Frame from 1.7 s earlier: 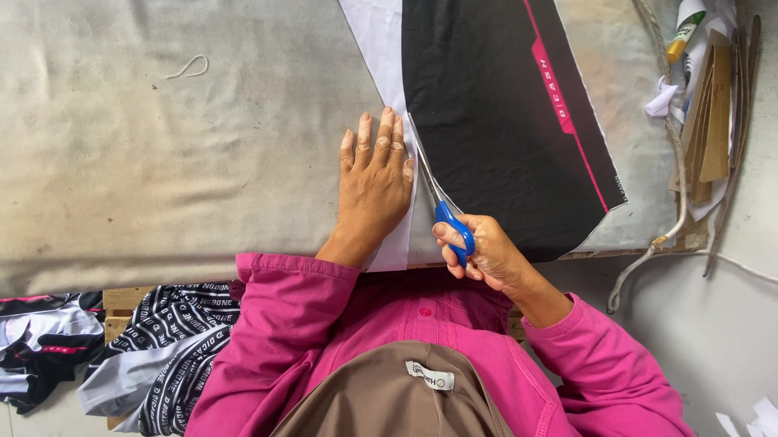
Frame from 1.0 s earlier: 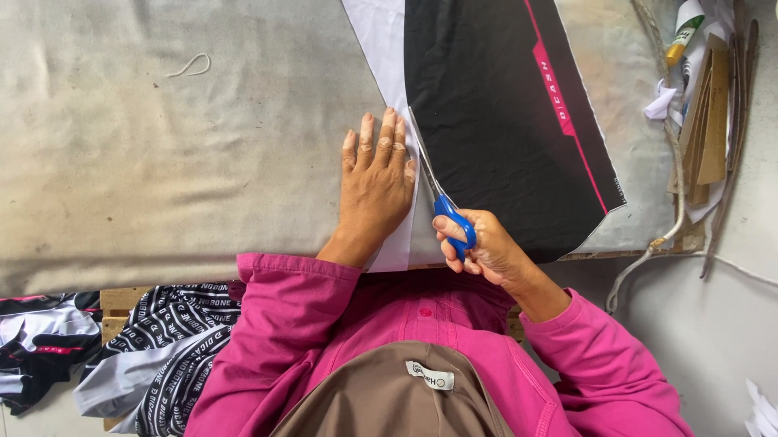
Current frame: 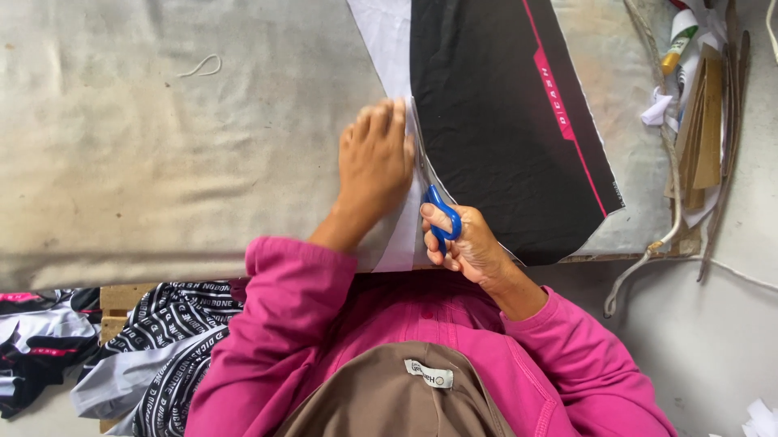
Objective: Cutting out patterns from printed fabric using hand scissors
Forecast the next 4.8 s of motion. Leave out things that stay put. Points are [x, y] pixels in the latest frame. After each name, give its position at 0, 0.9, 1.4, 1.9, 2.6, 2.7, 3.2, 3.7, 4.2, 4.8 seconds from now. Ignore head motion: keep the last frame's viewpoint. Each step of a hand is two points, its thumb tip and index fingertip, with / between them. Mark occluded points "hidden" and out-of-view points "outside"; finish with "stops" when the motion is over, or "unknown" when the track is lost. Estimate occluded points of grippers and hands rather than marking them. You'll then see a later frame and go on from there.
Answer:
blue-handled scissors: [432, 186] [418, 167] [418, 151] [416, 142] [412, 127] [413, 120] [410, 108] [408, 98] [407, 91] [409, 75]
black, white and pink printed fabric: [491, 121] [473, 85] [470, 74] [468, 69] stops
left hand: [409, 138]/[404, 102] [402, 111]/[382, 57] [402, 110]/[380, 55] [401, 110]/[381, 55] [400, 109]/[380, 55] stops
right hand: [424, 206]/[424, 226] [413, 186]/[410, 210] [413, 172]/[410, 196] [411, 164]/[407, 187] [407, 148]/[402, 173] [408, 141]/[402, 168] [406, 129]/[398, 157] [404, 116]/[394, 147] [402, 109]/[393, 141] [408, 90]/[395, 124]

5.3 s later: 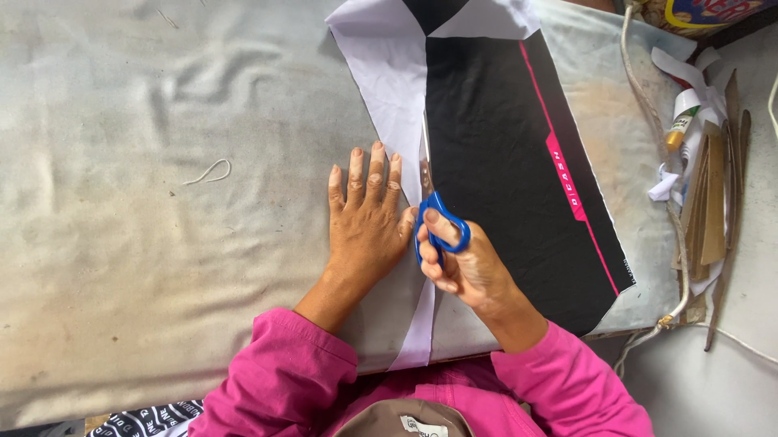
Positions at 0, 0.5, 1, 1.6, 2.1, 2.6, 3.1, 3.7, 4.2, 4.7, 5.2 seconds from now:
blue-handled scissors: [429, 188] [616, 268] [604, 286] [567, 284] [591, 294] [595, 276] [620, 286] [652, 342] [682, 358] [668, 276] [643, 262]
black, white and pink printed fabric: [490, 172] [501, 171] [497, 176] [503, 184] [516, 190] [511, 187] [512, 192] [519, 212] [508, 209] [525, 209] [517, 197]
left hand: [413, 210]/[398, 158] [420, 205]/[410, 192] [413, 218]/[408, 222] [442, 269]/[437, 253] [442, 273]/[446, 272] [429, 273]/[435, 272] [426, 271]/[434, 268] [444, 318]/[445, 323] [437, 289]/[441, 284] [417, 107]/[392, 98] [367, 89]/[364, 96]
right hand: [430, 211]/[420, 238] [577, 298]/[607, 297] [578, 318]/[604, 317] [557, 320]/[580, 315] [568, 324]/[590, 323] [583, 311]/[604, 307] [590, 314]/[619, 314] [627, 370]/[643, 364] [658, 351]/[677, 357] [629, 288]/[650, 294] [611, 280]/[641, 283]

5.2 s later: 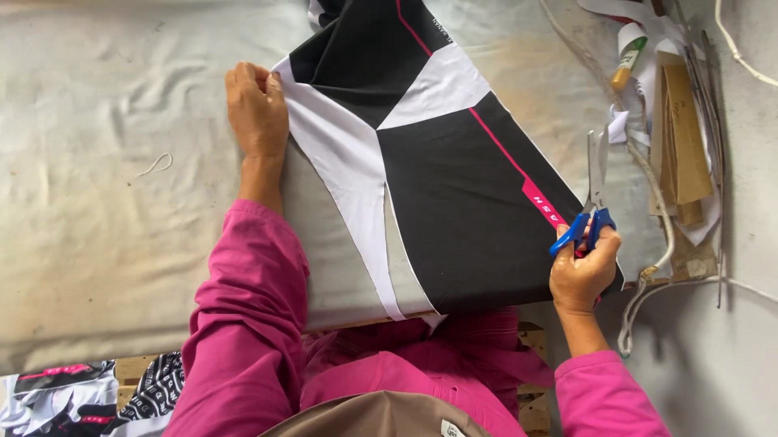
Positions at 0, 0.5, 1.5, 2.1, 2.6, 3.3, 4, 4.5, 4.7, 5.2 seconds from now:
blue-handled scissors: [593, 203] [588, 198] [404, 268] [396, 247] [396, 244] [395, 230] [394, 219] [392, 211] [389, 206] [406, 230]
black, white and pink printed fabric: [432, 152] [437, 156] [418, 144] [407, 140] stops
left hand: [273, 77]/[269, 82] [388, 138]/[390, 117] [351, 148]/[339, 110] stops
right hand: [563, 228]/[596, 226] [559, 224]/[592, 224] [410, 300]/[397, 320] [395, 274]/[388, 295] [387, 273]/[391, 290] [386, 258]/[391, 275] [389, 242]/[388, 261] [387, 234]/[387, 254] [384, 227]/[384, 248] [403, 257]/[405, 276]

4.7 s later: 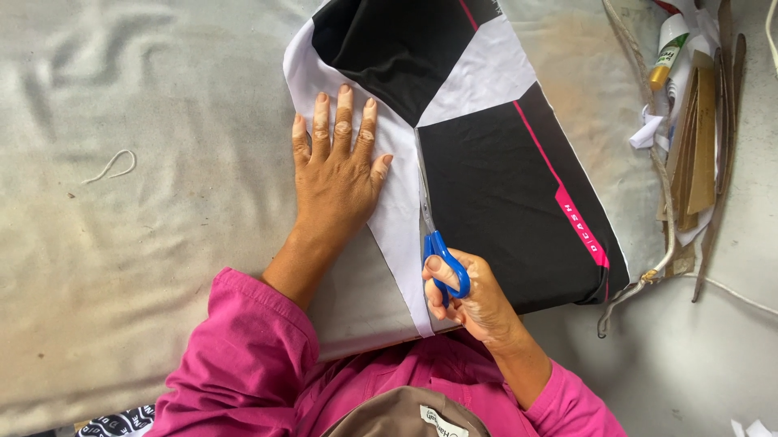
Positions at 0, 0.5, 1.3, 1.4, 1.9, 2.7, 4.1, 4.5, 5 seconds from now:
blue-handled scissors: [430, 226] [448, 254] [613, 164] [615, 156] [615, 165] stops
black, white and pink printed fabric: [455, 146] [461, 152] [440, 221] [446, 232] [417, 225] hidden [485, 237] [496, 210] [493, 191]
left hand: [388, 154]/[373, 102] [388, 155]/[373, 104] [403, 402]/[397, 397] [392, 409]/[384, 406] [370, 426]/[358, 428] [274, 16]/outside [319, 198]/[306, 197] [255, 251]/[246, 225] [252, 219]/[232, 204]
right hand: [429, 255]/[425, 275] [450, 289]/[448, 307] [603, 209]/[607, 216] [611, 205]/[627, 201] [363, 49]/[404, 25] unknown

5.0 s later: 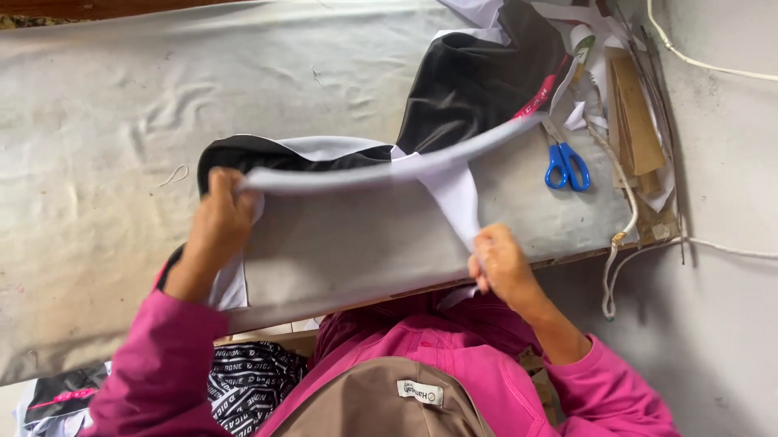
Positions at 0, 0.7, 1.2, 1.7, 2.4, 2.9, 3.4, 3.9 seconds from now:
blue-handled scissors: [557, 141] [557, 141] [557, 141] [557, 141] [557, 141] [555, 149] [564, 182] [493, 274]
black, white and pink printed fabric: [413, 152] [299, 79] [365, 144] outside [341, 145] [342, 180] [348, 181] [338, 184]
left hand: [253, 193]/[241, 184] [76, 126]/[52, 94] [248, 194]/[248, 157] outside [191, 267]/[199, 271] [270, 242]/[268, 227] [276, 65]/[289, 46] [343, 181]/[341, 158]
right hand: [473, 241]/[473, 243] [358, 178]/[355, 188] [476, 140]/[466, 139] outside [539, 139]/[533, 133] [557, 172]/[566, 167] [566, 215]/[584, 207] [510, 334]/[498, 310]

